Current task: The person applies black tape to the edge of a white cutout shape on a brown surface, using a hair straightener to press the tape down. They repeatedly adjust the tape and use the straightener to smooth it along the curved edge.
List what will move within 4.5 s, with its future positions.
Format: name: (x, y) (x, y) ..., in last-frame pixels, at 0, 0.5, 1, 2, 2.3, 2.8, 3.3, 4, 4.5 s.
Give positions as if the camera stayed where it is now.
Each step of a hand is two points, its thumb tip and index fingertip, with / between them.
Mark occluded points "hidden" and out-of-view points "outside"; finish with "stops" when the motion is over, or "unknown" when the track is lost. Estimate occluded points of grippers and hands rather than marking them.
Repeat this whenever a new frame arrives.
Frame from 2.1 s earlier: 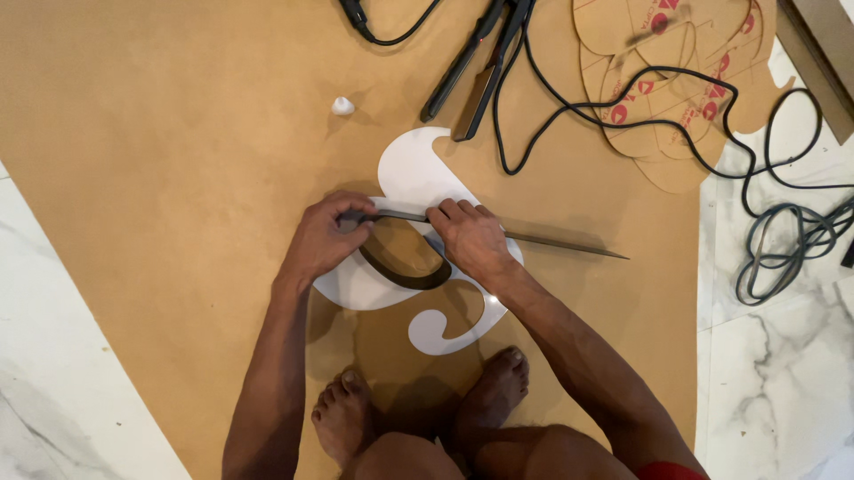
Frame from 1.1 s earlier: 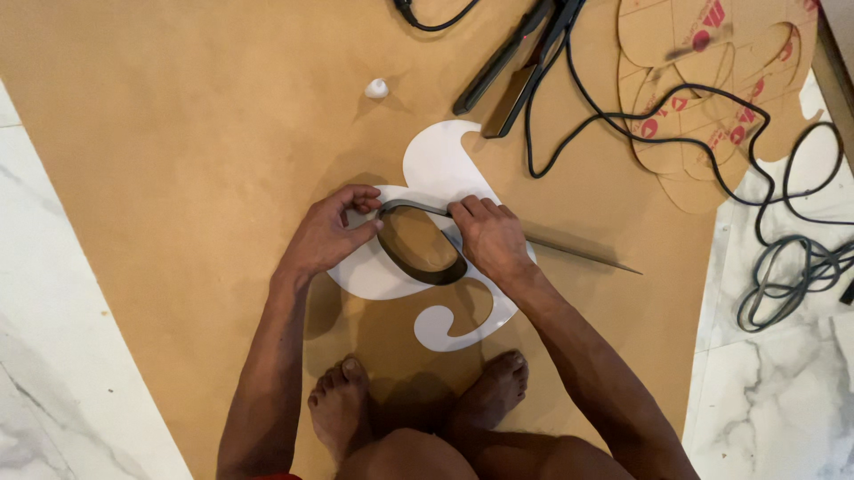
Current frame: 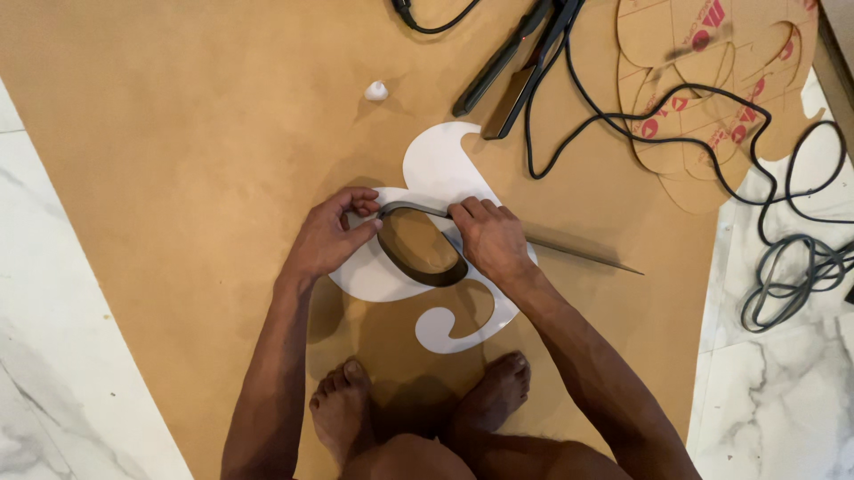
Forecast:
left hand: (376, 226)/(376, 196) (387, 219)/(391, 205) (395, 214)/(398, 204) (403, 215)/(406, 207) (404, 216)/(409, 202) (399, 216)/(403, 206) (403, 215)/(405, 201) (385, 215)/(385, 198) (382, 219)/(381, 198)

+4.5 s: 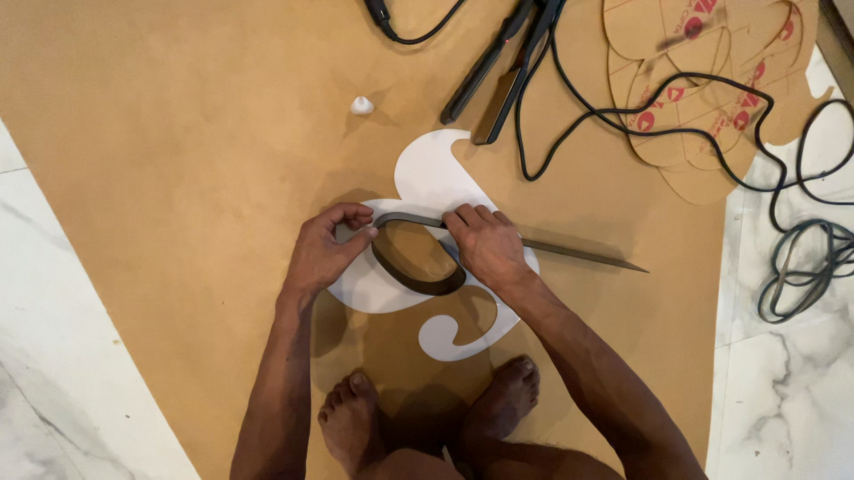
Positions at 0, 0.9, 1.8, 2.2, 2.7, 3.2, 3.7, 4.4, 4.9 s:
left hand: (375, 235)/(373, 214) (377, 272)/(365, 229) (404, 299)/(373, 254) (383, 270)/(364, 253) (385, 265)/(363, 250) (384, 257)/(314, 242) (383, 259)/(313, 242) (378, 262)/(314, 240) (375, 263)/(319, 238)
right hand: (458, 225)/(448, 222) (457, 227)/(447, 221) (458, 225)/(448, 220) (458, 226)/(451, 224) (458, 227)/(451, 222) (456, 227)/(452, 221) (457, 225)/(449, 217) (522, 77)/(533, 76) (507, 45)/(550, 22)

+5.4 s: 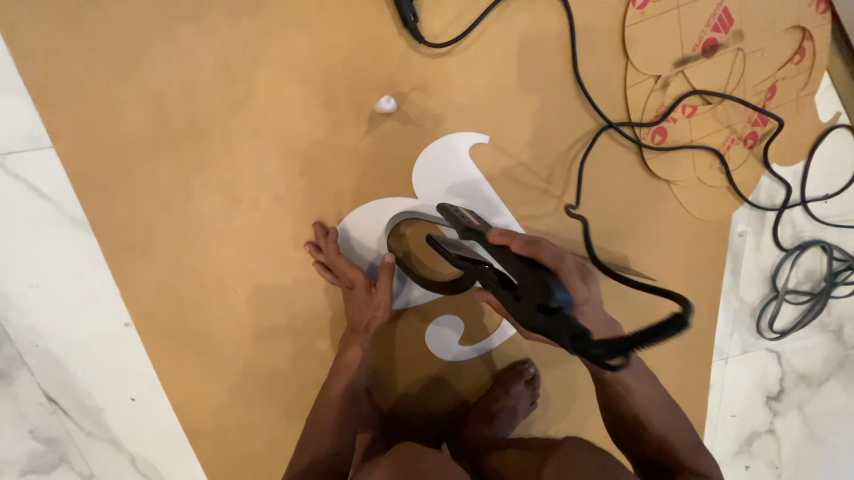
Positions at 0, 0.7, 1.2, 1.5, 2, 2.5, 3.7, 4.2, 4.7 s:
black hair straightener: (514, 280) (458, 258) stops
left hand: (393, 257)/(334, 229) (392, 254)/(350, 232) (391, 252)/(380, 244) (385, 243)/(359, 225) (396, 220)/(320, 191) stops
right hand: (479, 293)/(516, 242) (436, 264)/(449, 228) (439, 272)/(446, 228) (439, 268)/(446, 225) stops

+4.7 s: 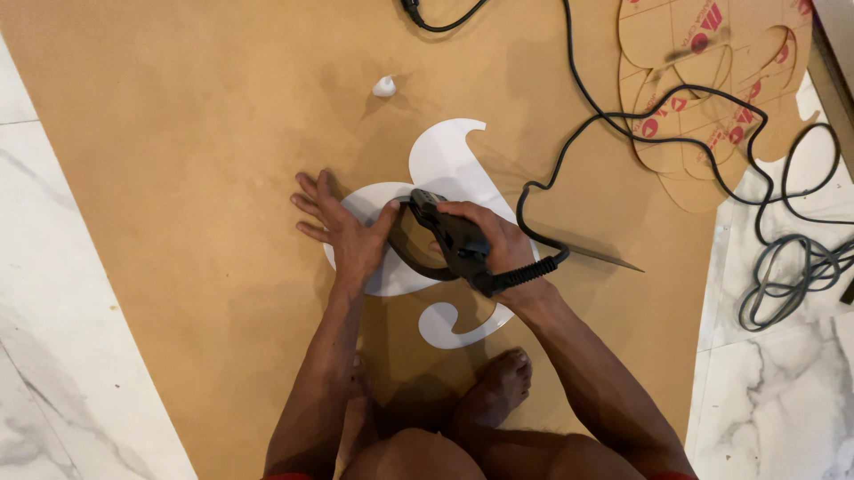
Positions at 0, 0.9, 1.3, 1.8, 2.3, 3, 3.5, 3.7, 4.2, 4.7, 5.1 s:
black hair straightener: (455, 239) (457, 238) (473, 238) stops
left hand: (399, 205)/(323, 172) (402, 204)/(323, 172) (400, 205)/(321, 173) (399, 206)/(321, 173) (397, 205)/(321, 172) (398, 207)/(322, 173) (400, 205)/(322, 171) (400, 205)/(322, 171) (399, 204)/(321, 171) (398, 208)/(323, 170) (405, 221)/(337, 164)
right hand: (435, 246)/(448, 206) (438, 245)/(447, 205) (451, 247)/(468, 207) (448, 246)/(463, 209) (446, 246)/(467, 210) stops

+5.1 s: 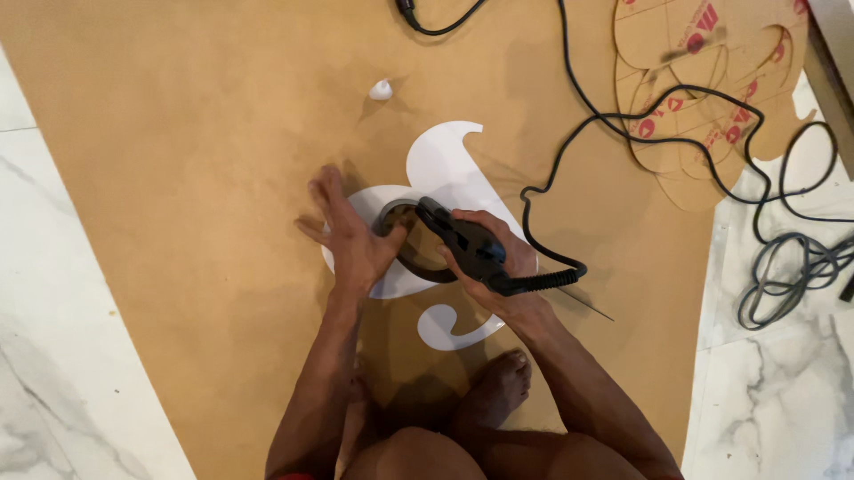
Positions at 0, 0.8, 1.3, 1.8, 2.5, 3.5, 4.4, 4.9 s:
left hand: (402, 223)/(333, 167) (383, 194)/(383, 150) (384, 203)/(378, 153) (388, 216)/(365, 162) stops

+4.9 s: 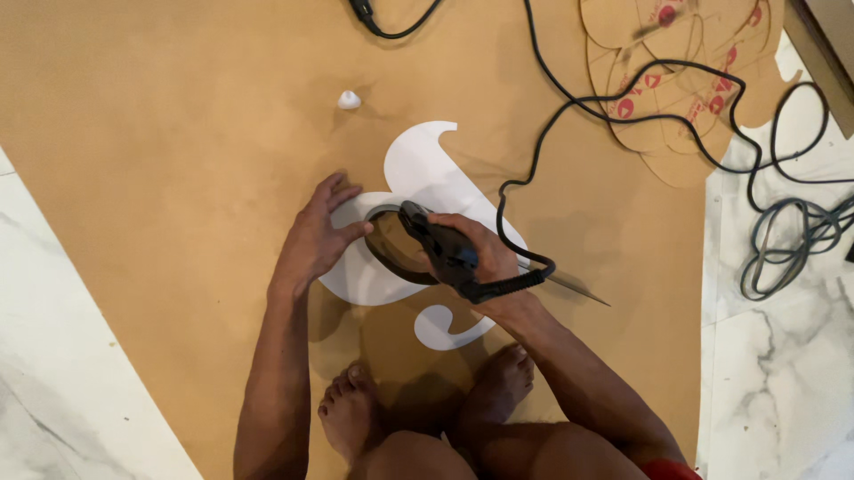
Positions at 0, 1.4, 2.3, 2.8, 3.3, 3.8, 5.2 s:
black hair straightener: (443, 248) (498, 58) stops
black tape strip: (412, 213) (417, 214) (417, 216) (413, 219) (399, 226) stops
white curved cutout: (439, 232) (439, 232) (439, 232) (439, 231) (418, 221) stops
left hand: (371, 230)/(342, 176) (371, 223)/(340, 172) (374, 226)/(340, 174) (391, 300)/(352, 222) (412, 297)/(333, 266) (341, 285)/(308, 251) (329, 251)/(320, 228)
right hand: (421, 264)/(434, 218) (483, 162)/(477, 151) (468, 257)/(458, 243) (465, 260)/(453, 243) (443, 229)/(429, 221) (444, 227)/(429, 222) (425, 234)/(410, 220)

